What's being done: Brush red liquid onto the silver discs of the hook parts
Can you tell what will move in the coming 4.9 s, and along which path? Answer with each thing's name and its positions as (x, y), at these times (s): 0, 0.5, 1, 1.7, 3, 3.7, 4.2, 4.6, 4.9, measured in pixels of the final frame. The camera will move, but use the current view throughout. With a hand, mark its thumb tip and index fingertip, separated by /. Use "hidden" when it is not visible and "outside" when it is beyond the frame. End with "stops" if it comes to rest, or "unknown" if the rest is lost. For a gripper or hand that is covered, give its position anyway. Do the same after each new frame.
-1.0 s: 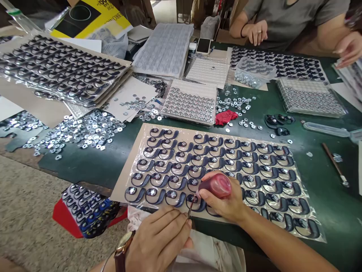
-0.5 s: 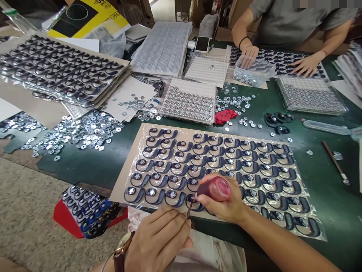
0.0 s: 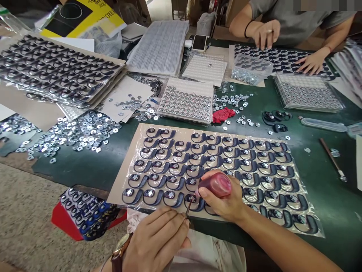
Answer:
squeeze bottle of red liquid: (215, 185) (215, 184) (218, 183) (220, 192) (208, 168) (210, 163) (211, 162) stops
thin metal tweezers: (186, 215) (186, 215) (184, 215) (160, 221) (186, 192) (187, 191) (187, 191) (186, 191) (181, 190)
left hand: (187, 241)/(190, 225) (185, 239)/(190, 226) (182, 235)/(190, 222) (172, 215)/(183, 212) (189, 212)/(194, 201) (188, 212)/(193, 201) (188, 210)/(193, 200) (185, 208)/(192, 198) (180, 200)/(190, 192)
right hand: (201, 189)/(204, 184) (201, 187)/(203, 183) (204, 186)/(206, 186) (204, 202)/(207, 188) (194, 175)/(198, 168) (196, 169)/(201, 164) (197, 167)/(202, 163) (197, 167)/(202, 166) (199, 168)/(203, 168)

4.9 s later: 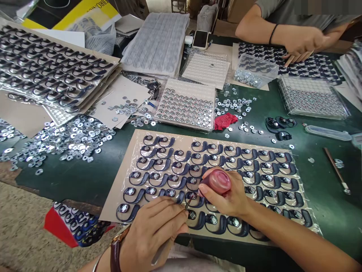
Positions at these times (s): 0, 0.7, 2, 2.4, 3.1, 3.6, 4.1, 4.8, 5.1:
squeeze bottle of red liquid: (217, 181) (213, 189) (212, 164) (215, 163) (214, 162) (213, 165) (215, 166) (213, 152) (214, 150)
thin metal tweezers: (182, 212) (161, 211) (188, 195) (188, 194) (187, 192) (174, 205) (164, 180) (192, 178) (192, 177)
left hand: (181, 225)/(192, 216) (174, 207)/(184, 206) (188, 214)/(194, 203) (187, 215)/(194, 204) (186, 209)/(193, 200) (181, 200)/(191, 194) (177, 180)/(186, 182) (195, 193)/(199, 184) (196, 193)/(199, 183)
right hand: (201, 187)/(206, 186) (198, 196)/(203, 189) (199, 169)/(201, 164) (201, 167)/(204, 163) (201, 165)/(204, 167) (201, 168)/(202, 169) (200, 176)/(203, 166) (201, 157)/(203, 152) (202, 154)/(203, 152)

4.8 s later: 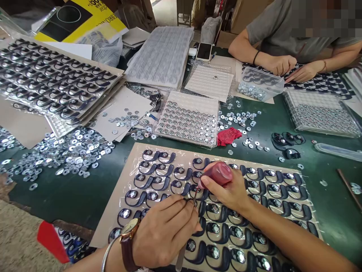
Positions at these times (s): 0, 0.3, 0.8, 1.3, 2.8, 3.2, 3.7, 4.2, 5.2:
squeeze bottle of red liquid: (217, 175) (218, 173) (221, 173) (220, 172) (219, 179) (226, 167) (220, 159) (219, 158) (222, 157)
thin metal tweezers: (193, 206) (194, 204) (194, 203) (194, 201) (173, 195) (174, 203) (196, 188) (197, 186) (196, 184)
left hand: (197, 225)/(201, 213) (197, 224)/(201, 212) (196, 224)/(200, 212) (196, 223)/(202, 212) (181, 195)/(192, 195) (183, 202)/(193, 198) (199, 204)/(204, 194) (199, 203)/(204, 193) (198, 201)/(203, 193)
right hand: (204, 180)/(206, 174) (204, 177)/(206, 173) (207, 175)/(209, 173) (207, 174)/(209, 173) (205, 181)/(207, 178) (211, 171)/(211, 171) (207, 162)/(210, 161) (206, 161)/(209, 160) (209, 157)/(213, 160)

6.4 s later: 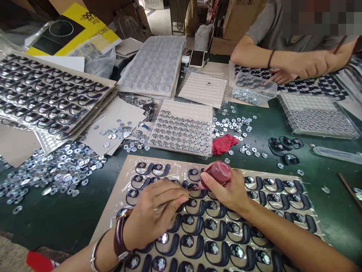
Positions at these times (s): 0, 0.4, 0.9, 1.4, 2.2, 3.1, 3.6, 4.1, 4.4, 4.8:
squeeze bottle of red liquid: (217, 174) (221, 172) (215, 155) (213, 156) (214, 156) (217, 156) (217, 157) (213, 159) (249, 162) (278, 247)
thin metal tweezers: (171, 202) (169, 193) (189, 183) (193, 188) (192, 185) (191, 185) (187, 182) (171, 180) (162, 202) outside
left hand: (181, 199)/(191, 197) (179, 192)/(187, 192) (194, 199)/(199, 190) (197, 206)/(201, 194) (195, 203)/(200, 192) (194, 202)/(198, 192) (188, 195)/(197, 187) (180, 180)/(188, 177) (170, 202)/(182, 197) outside
right hand: (203, 176)/(206, 177) (205, 175)/(208, 172) (204, 155)/(204, 160) (201, 157)/(202, 163) (203, 156)/(205, 158) (205, 155)/(208, 160) (205, 156)/(209, 163) (201, 159)/(204, 163) (241, 162)/(236, 170) (270, 249)/(261, 235)

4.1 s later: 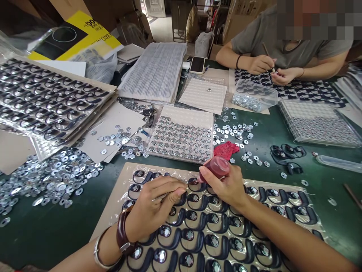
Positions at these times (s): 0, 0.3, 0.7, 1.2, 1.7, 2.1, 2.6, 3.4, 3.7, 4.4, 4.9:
squeeze bottle of red liquid: (215, 169) (254, 176) outside outside outside outside outside outside outside outside outside
thin metal tweezers: (171, 193) (161, 219) outside outside outside outside outside outside outside outside outside
left hand: (180, 192)/(189, 189) (170, 219)/(182, 214) outside outside outside outside outside outside outside outside outside
right hand: (203, 169)/(205, 173) (245, 177)/(240, 184) outside/(268, 257) outside outside outside outside outside outside outside outside/(246, 271)

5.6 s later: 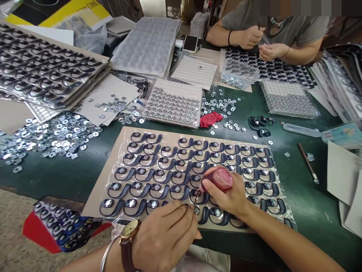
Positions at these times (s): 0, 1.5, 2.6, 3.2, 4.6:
squeeze bottle of red liquid: (218, 180) (222, 179) (218, 163) (216, 163) (221, 162)
thin metal tweezers: (193, 209) (191, 208) (193, 188) stops
left hand: (195, 232)/(200, 219) (192, 225)/(199, 214) (194, 207)/(199, 195) stops
right hand: (205, 182)/(206, 178) (210, 181)/(211, 180) (205, 166)/(206, 161) (204, 164)/(206, 161) (209, 161)/(210, 164)

